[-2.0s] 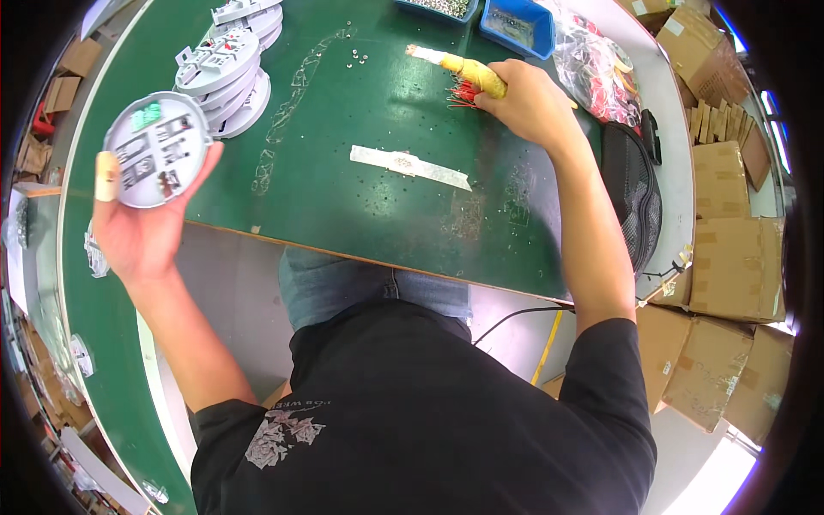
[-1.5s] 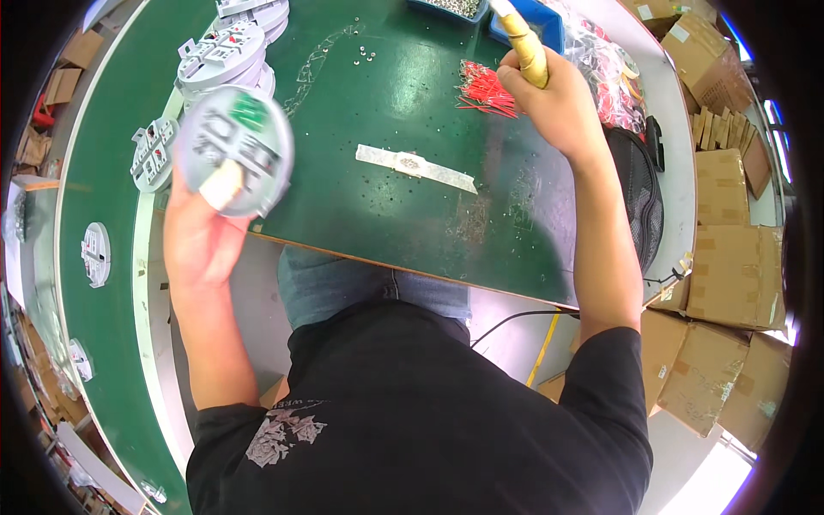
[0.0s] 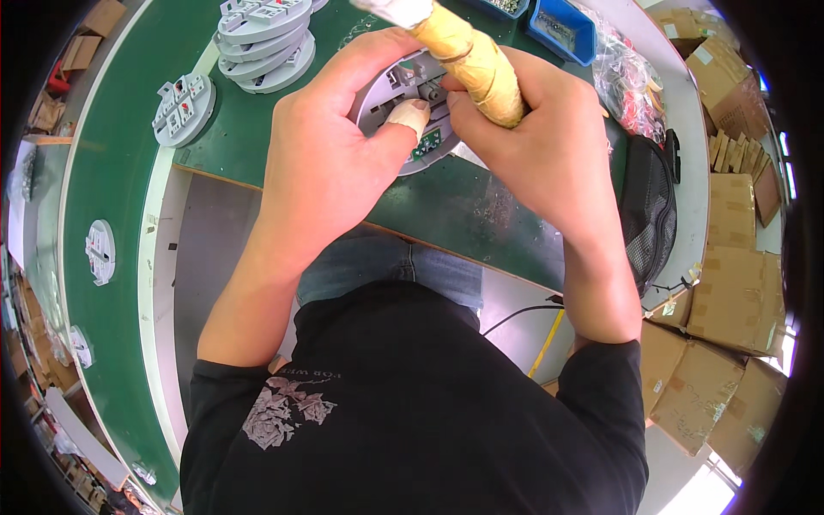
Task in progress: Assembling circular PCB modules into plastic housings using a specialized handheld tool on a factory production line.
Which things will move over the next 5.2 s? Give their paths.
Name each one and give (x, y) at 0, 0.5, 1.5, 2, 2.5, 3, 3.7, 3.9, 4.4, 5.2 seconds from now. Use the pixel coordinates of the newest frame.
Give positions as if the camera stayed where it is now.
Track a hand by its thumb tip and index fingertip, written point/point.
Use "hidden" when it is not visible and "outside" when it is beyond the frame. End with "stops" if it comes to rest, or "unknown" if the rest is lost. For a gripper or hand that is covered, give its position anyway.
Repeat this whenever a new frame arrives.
round grey plastic housing: (409, 112) (412, 99) (401, 96) (410, 95) (417, 16) (472, 41) (463, 86) (473, 78) (473, 78) (458, 57)
yellow tape-wrapped hand tool: (489, 77) (484, 70) (488, 76) (440, 134) (630, 49) (571, 0) outside outside (612, 24) (603, 27)
left hand: (417, 110)/(415, 46) (419, 99)/(415, 39) (422, 94)/(416, 44) (413, 81)/(410, 45) (404, 18)/outside (462, 62)/(491, 35) (455, 49)/(459, 38) (450, 19)/(449, 15) (456, 22)/(468, 15) (476, 74)/(478, 25)
right hand: (470, 105)/(479, 84) (464, 93)/(474, 72) (459, 96)/(466, 74) (453, 132)/(442, 93) (611, 9)/outside outside outside outside (669, 20)/outside (656, 21)/outside

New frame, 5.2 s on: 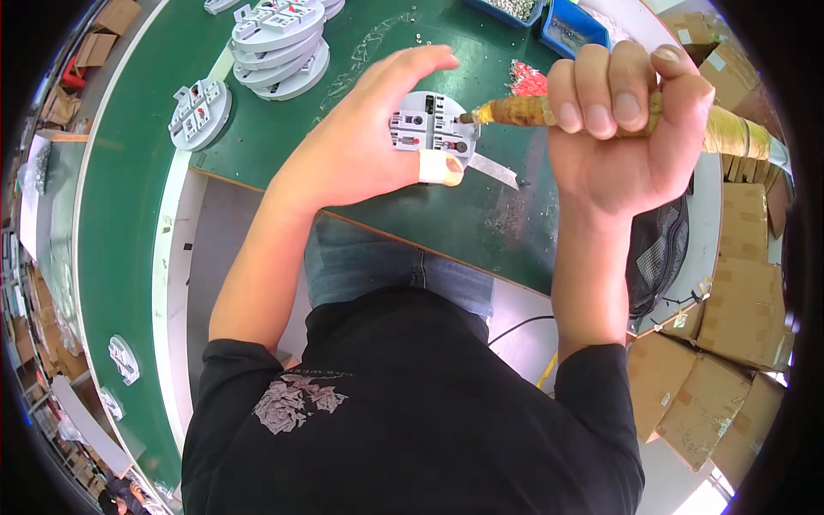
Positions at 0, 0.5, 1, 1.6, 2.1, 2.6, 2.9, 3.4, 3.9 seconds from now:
round grey plastic housing: (430, 133) (439, 144) (420, 146) (420, 168) (319, 113) (421, 171) (435, 193) (427, 207) (432, 208)
yellow tape-wrapped hand tool: (633, 116) (614, 127) (603, 138) (585, 150) (599, 143) (564, 164) (557, 149) (484, 127) (498, 145)
left hand: (455, 152)/(453, 77) (430, 187)/(453, 104) (414, 200)/(422, 95) (414, 223)/(424, 115) (353, 181)/(322, 67) (413, 219)/(425, 117) (429, 242)/(438, 136) (425, 243)/(427, 140) (436, 248)/(423, 139)
right hand: (713, 105)/(677, 60) (667, 102)/(628, 81) (671, 118)/(623, 89) (662, 145)/(598, 106) (716, 157)/(684, 124) (651, 167)/(587, 123) (607, 135)/(529, 108) (422, 118)/(428, 114) (409, 126)/(421, 118)

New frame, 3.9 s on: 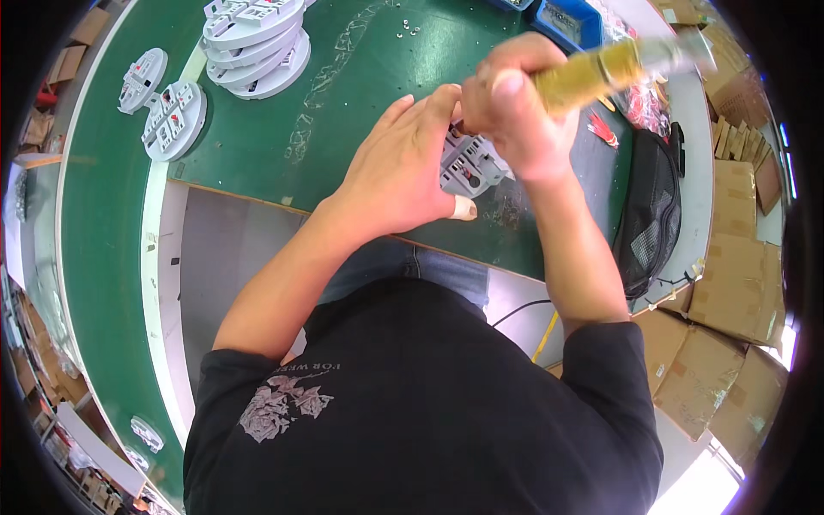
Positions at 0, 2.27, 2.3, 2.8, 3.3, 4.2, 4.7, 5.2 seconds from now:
round grey plastic housing: (466, 161) (451, 144) (452, 143) (420, 112) (428, 132) (461, 122) (457, 132) (450, 127)
yellow tape-wrapped hand tool: (554, 90) (509, 57) (529, 56) (600, 97) (568, 100) (615, 121) (599, 115) (549, 72)
left hand: (467, 200)/(461, 99) (467, 186)/(443, 85) (465, 189)/(445, 89) (346, 120)/(445, 33) (313, 142)/(442, 44) (449, 174)/(483, 91) (441, 174)/(473, 91) (445, 169)/(465, 83)
right hand: (488, 67)/(488, 67) (457, 37)/(458, 45) (478, 24)/(472, 35) (566, 62)/(547, 68) (499, 93)/(496, 88) (631, 92)/(599, 85) (665, 110)/(635, 79) (573, 73)/(520, 54)

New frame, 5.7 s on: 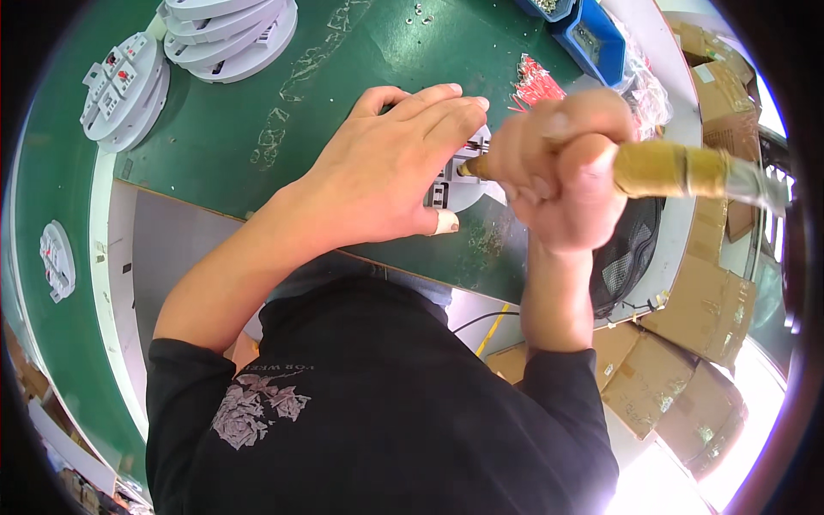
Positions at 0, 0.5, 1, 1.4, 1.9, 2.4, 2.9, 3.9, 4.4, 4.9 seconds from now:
round grey plastic housing: (452, 167) (462, 161) (459, 163) (461, 163) (464, 166) (468, 168) (464, 171) (473, 164) (471, 166) (464, 164)
yellow tape-wrapped hand tool: (612, 169) (631, 211) (600, 245) (665, 254) (636, 211) (600, 107) (635, 201) (603, 217) (635, 218) (631, 180)
left hand: (445, 204)/(482, 118) (439, 206)/(486, 118) (450, 207)/(482, 123) (446, 210)/(488, 121) (442, 211)/(489, 121) (454, 219)/(489, 134) (454, 203)/(493, 131) (492, 222)/(540, 207) (453, 219)/(495, 130) (449, 219)/(483, 138)
right hand: (611, 171)/(555, 127) (690, 235)/(669, 187) (547, 270)/(535, 206) (719, 314)/(694, 275) (662, 200)/(616, 152) (556, 84)/(532, 110) (705, 188)/(685, 174) (675, 211)/(673, 207) (701, 235)/(681, 189) (681, 180)/(656, 158)

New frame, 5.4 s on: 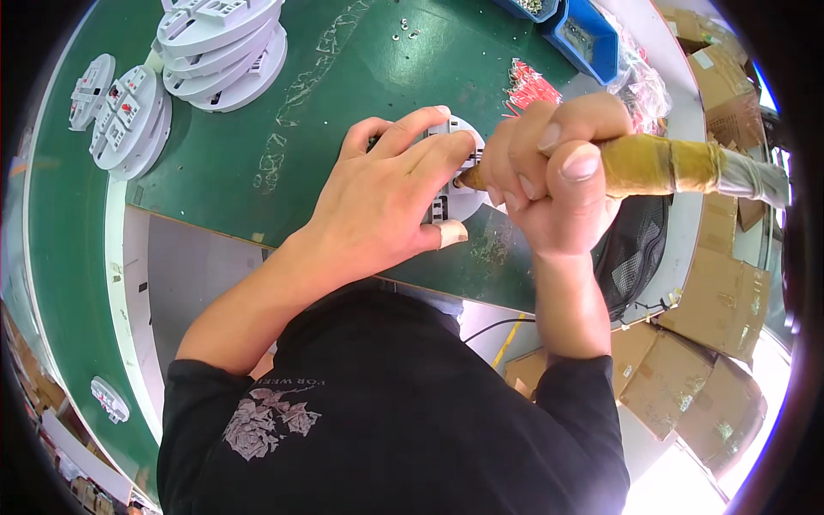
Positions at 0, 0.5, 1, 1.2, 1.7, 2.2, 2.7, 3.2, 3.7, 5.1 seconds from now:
round grey plastic housing: (448, 178) (451, 183) (450, 175) (456, 172) (452, 175) (442, 180) (433, 155) (450, 190) (444, 171) (472, 231)
yellow tape-wrapped hand tool: (612, 167) (595, 194) (649, 200) (667, 210) (639, 200) (599, 201) (628, 337) (579, 187) (683, 248) (645, 310)
short red wire: hidden hidden hidden hidden hidden hidden hidden hidden (499, 154) (577, 293)
left hand: (454, 227)/(472, 149) (456, 223)/(473, 149) (455, 222)/(470, 142) (452, 225)/(476, 144) (450, 229)/(473, 145) (452, 225)/(469, 139) (602, 333)/(663, 253) (467, 232)/(493, 123) (323, 155)/(483, 96) (496, 390)/(528, 161)
right hand: (589, 164)/(555, 134) (524, 175)/(531, 156) (644, 173)/(611, 153) (731, 212)/(712, 192) (659, 190)/(619, 167) (526, 227)/(518, 180) (471, 239)/(489, 220) (494, 186)/(509, 178) (685, 215)/(657, 200) (583, 305)/(585, 269)

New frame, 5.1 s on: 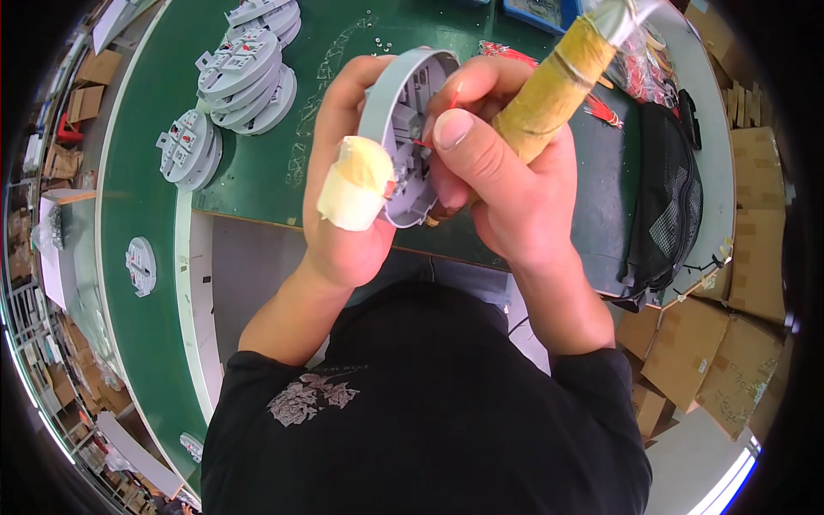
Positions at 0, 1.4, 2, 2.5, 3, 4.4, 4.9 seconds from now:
round grey plastic housing: (407, 135) (413, 127) (393, 115) (405, 147) (394, 152) (443, 150) (436, 145)
yellow tape-wrapped hand tool: (534, 116) (508, 102) (472, 146) (496, 131) (457, 125) (595, 120) (528, 90)
short red wire: (444, 116) hidden hidden (416, 134) hidden hidden hidden
left hand: (342, 133)/(415, 77) (412, 158)/(387, 67) (380, 142)/(367, 64) (362, 142)/(383, 86) (339, 161)/(346, 109) (435, 153)/(458, 106) (438, 185)/(429, 100)
right hand: (447, 118)/(446, 102) (425, 129)/(425, 117) (412, 132)/(414, 114) (418, 138)/(422, 124) (390, 154)/(400, 150) (599, 81)/(562, 88) (566, 62)/(526, 100)

